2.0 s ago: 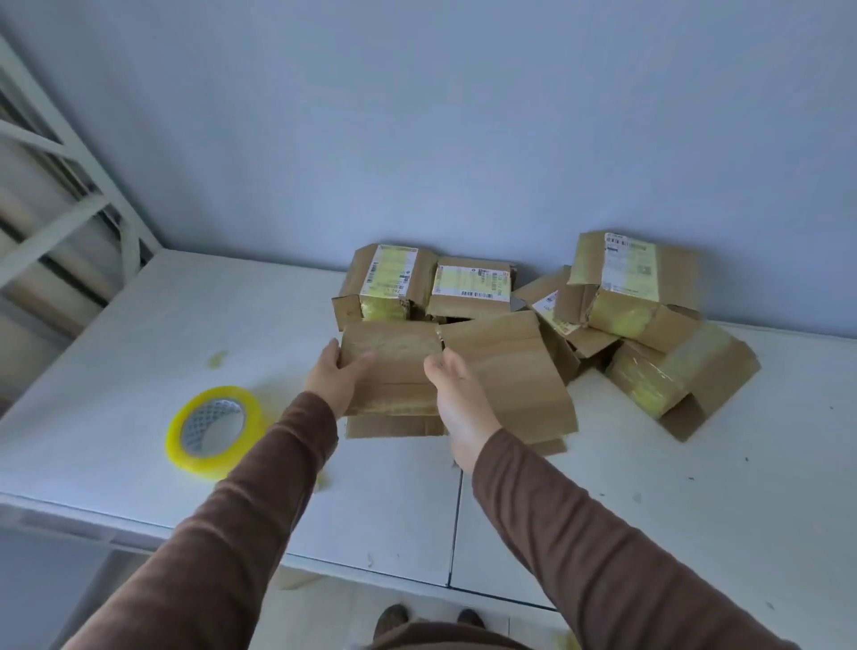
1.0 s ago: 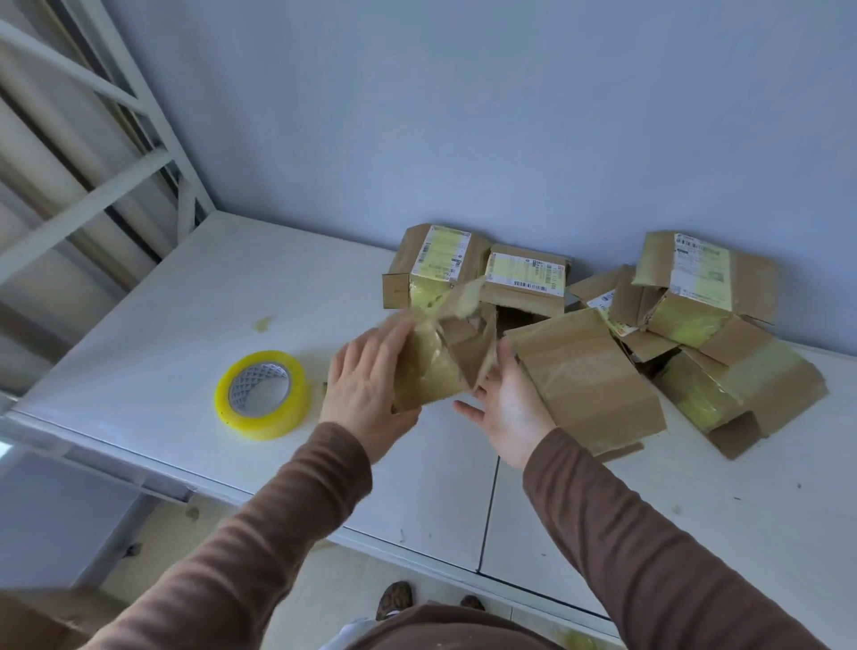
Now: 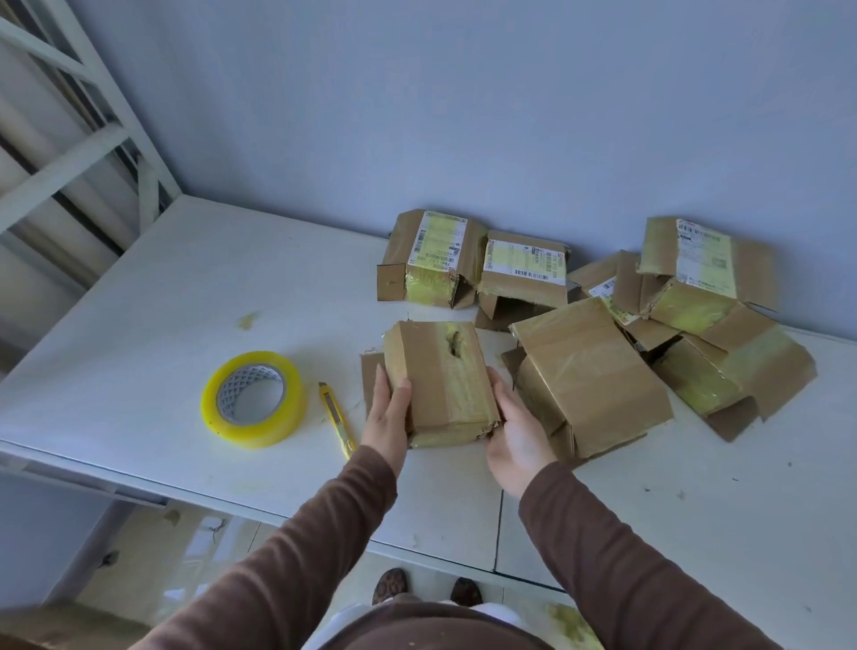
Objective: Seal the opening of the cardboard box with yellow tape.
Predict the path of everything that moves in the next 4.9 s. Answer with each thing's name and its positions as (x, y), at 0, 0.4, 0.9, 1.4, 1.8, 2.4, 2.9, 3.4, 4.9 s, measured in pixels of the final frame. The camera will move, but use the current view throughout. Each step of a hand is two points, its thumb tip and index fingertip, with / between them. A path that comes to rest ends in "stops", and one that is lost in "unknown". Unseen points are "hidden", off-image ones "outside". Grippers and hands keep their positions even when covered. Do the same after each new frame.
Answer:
small brown cardboard box: (439, 382) (429, 375) (449, 366) (437, 370) (439, 391) (439, 391) (439, 391) (439, 391) (424, 367)
roll of yellow tape: (253, 398) (253, 398) (253, 398) (253, 398) (254, 392) (278, 407) (398, 379) (483, 385) (506, 460)
yellow utility knife: (336, 421) (336, 421) (336, 421) (336, 421) (336, 421) (323, 412) (434, 378) (517, 384) (493, 397)
left hand: (410, 378)/(390, 360) (393, 382)/(384, 363) (397, 365)/(401, 365) (387, 353)/(365, 351) (305, 419)/(301, 357) (299, 392)/(289, 350) (390, 345)/(386, 322) (460, 300)/(458, 315) (412, 305)/(399, 308)
right hand: (494, 381)/(484, 367) (461, 373)/(466, 353) (445, 366)/(433, 355) (435, 350)/(445, 331) (347, 433)/(324, 382) (319, 426)/(310, 404) (392, 403)/(395, 397) (476, 409)/(470, 378) (475, 418)/(471, 410)

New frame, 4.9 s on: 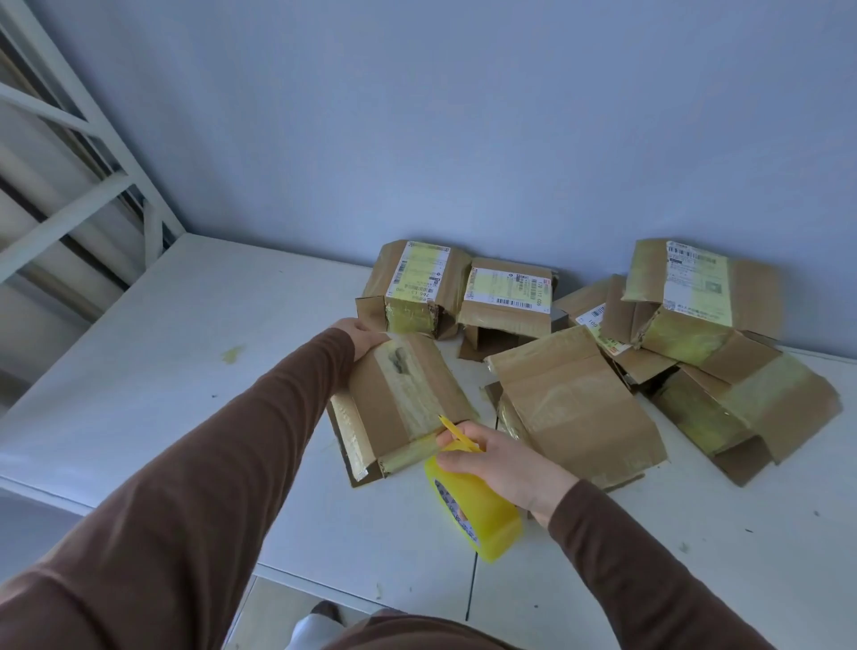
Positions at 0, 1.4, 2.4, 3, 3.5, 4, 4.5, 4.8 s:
small brown cardboard box: (399, 402) (347, 384) (347, 384) (330, 379) (301, 373) (281, 374) (281, 374) (295, 375)
roll of yellow tape: (473, 507) (344, 521) (346, 509) (345, 518) (337, 518) (342, 497) (352, 494) (358, 490)
yellow utility knife: (461, 437) (377, 477) (431, 454) (365, 390) (359, 380) (376, 509) (366, 436) (358, 417)
left hand: (391, 336)/(379, 340) (320, 377)/(316, 385) (341, 443)/(350, 446) (341, 465)/(350, 455) (342, 468)/(330, 464) (332, 409)/(322, 419) (296, 285)/(281, 289) (303, 318)/(295, 323)
right hand: (439, 460)/(439, 450) (343, 495)/(377, 448) (440, 436)/(429, 441) (360, 407)/(368, 381) (351, 394)/(349, 360) (337, 477)/(360, 413) (349, 439)/(331, 409) (346, 432)/(333, 418)

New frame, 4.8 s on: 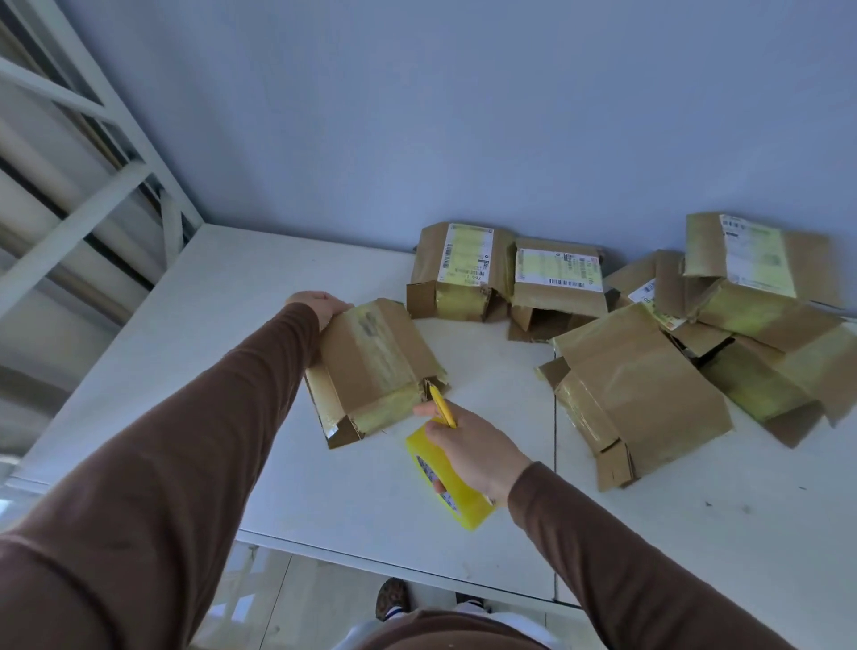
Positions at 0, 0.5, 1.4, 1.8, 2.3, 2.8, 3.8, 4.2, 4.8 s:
small brown cardboard box: (372, 367) (369, 365) (316, 344) (332, 334) (331, 359) (359, 354) stops
roll of yellow tape: (449, 477) (443, 463) (336, 280) (388, 400) (364, 350) (406, 451) (391, 478) stops
yellow utility knife: (443, 406) (447, 417) (387, 286) (422, 384) (400, 357) (432, 436) (466, 411) (428, 391) (405, 399)
left hand: (352, 308)/(346, 313) (352, 310)/(364, 318) (330, 342)/(319, 287) (326, 311)/(332, 271) (333, 318)/(350, 293) (370, 324)/(370, 282) (322, 389)/(325, 430) (352, 419)/(355, 433) (378, 425)/(384, 425)
right hand: (430, 421)/(410, 408) (410, 408)/(406, 414) (347, 271)/(345, 242) (387, 366)/(389, 334) (365, 358)/(361, 324) (399, 416)/(411, 443) (437, 413)/(431, 410) (433, 393)/(445, 397) (415, 389)/(422, 394)

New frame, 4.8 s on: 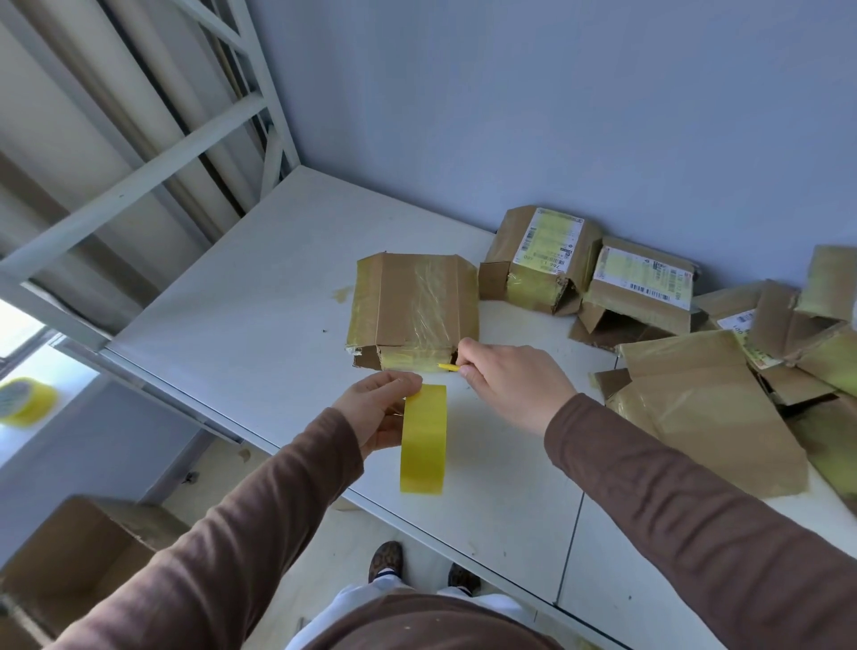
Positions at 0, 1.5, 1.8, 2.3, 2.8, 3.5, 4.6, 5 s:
roll of yellow tape: (423, 438) (409, 445) (408, 444) (415, 442) (447, 435) (478, 450) stops
yellow utility knife: (453, 367) (419, 328) (503, 359) (495, 393) (477, 393) (525, 496) (507, 483) (507, 483)
left hand: (421, 385)/(425, 387) (411, 400)/(417, 389) (420, 394)/(408, 392) (445, 389)/(438, 393) (473, 423)/(475, 379) (497, 521)/(489, 477) (411, 343)/(429, 329) (359, 290)/(367, 276)
right hand: (465, 360)/(470, 366) (412, 345)/(429, 317) (479, 349)/(469, 340) (466, 378)/(468, 377) (475, 402)/(468, 378) (538, 481)/(545, 480) (531, 368)/(539, 380) (522, 348)/(530, 344)

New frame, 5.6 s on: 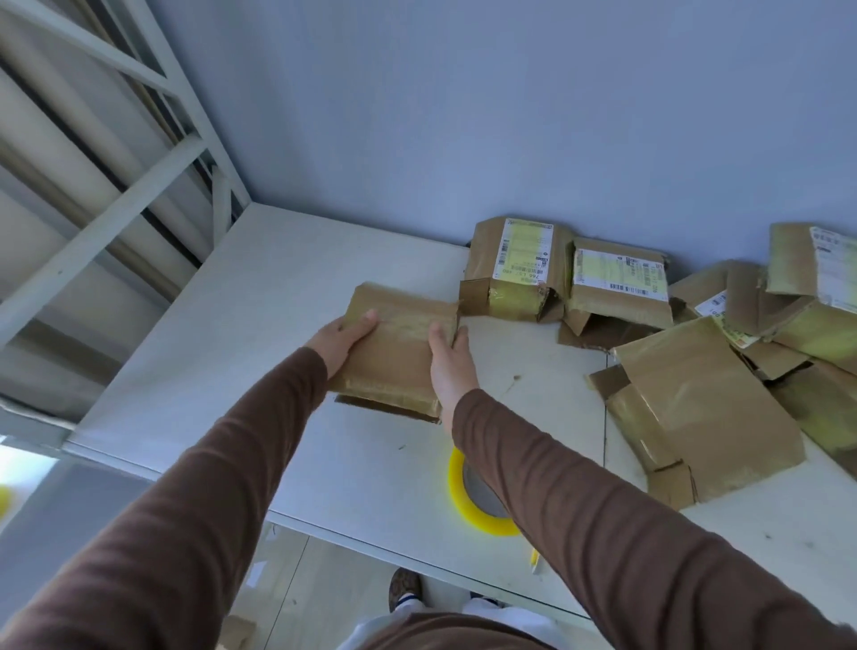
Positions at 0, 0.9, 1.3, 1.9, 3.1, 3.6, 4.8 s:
small brown cardboard box: (394, 351) (392, 346) (396, 351) (401, 350) (452, 317) stops
roll of yellow tape: (485, 490) (485, 490) (485, 490) (485, 490) (485, 490) (493, 465) (503, 452)
yellow utility knife: (534, 556) (534, 556) (534, 556) (534, 556) (534, 556) (616, 562) (707, 455)
left hand: (379, 308)/(376, 331) (372, 311)/(353, 309) (374, 328)/(358, 287) (392, 329)/(354, 278) (441, 337)/(410, 299) (549, 510)/(543, 428) (513, 395)/(509, 405)
right hand: (437, 317)/(464, 323) (420, 350)/(423, 326) (407, 331)/(420, 312) (413, 346)/(415, 326) (518, 328)/(512, 309) (543, 489)/(552, 501) (555, 385)/(598, 415)

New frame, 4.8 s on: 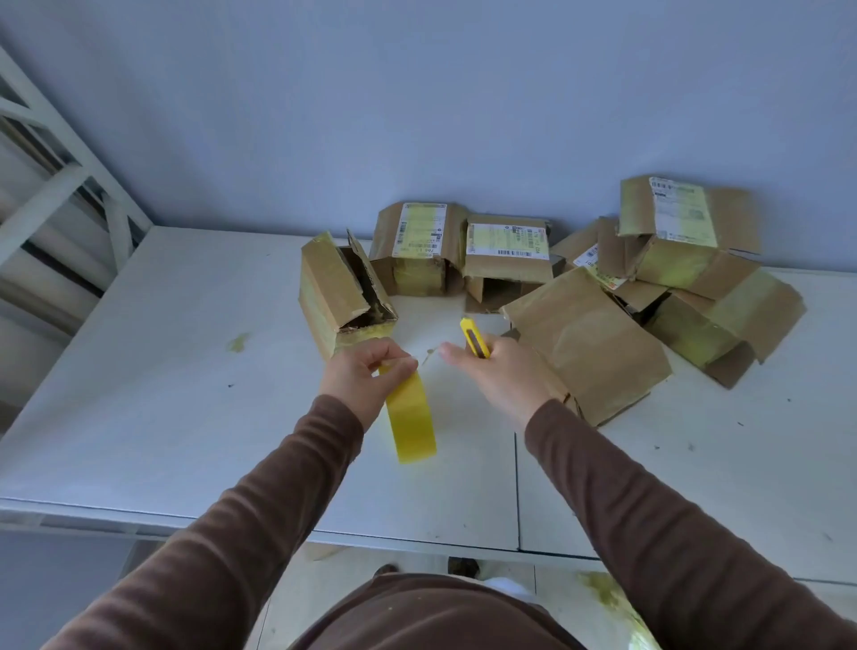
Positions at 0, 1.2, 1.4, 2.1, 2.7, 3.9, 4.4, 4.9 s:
small brown cardboard box: (345, 295) (343, 318) (346, 317) (346, 319) (339, 315) (327, 340) (331, 325) (336, 353)
roll of yellow tape: (408, 413) (378, 396) (367, 398) (367, 392) (366, 363) (299, 269) (365, 394) (324, 314)
yellow utility knife: (475, 340) (352, 297) (333, 309) (336, 316) (326, 277) (300, 226) (340, 337) (330, 304)
left hand: (413, 360)/(409, 369) (322, 236)/(327, 253) (314, 234)/(322, 250) (325, 263)/(322, 272) (288, 266)/(306, 283) (344, 363)/(274, 278) (346, 327)/(289, 274) (305, 306)/(280, 266)
right hand: (445, 343)/(483, 361) (359, 351)/(357, 335) (348, 360)/(347, 344) (344, 360)/(346, 352) (338, 314)/(338, 309) (305, 229)/(306, 187) (350, 343)/(339, 311) (336, 317)/(330, 295)

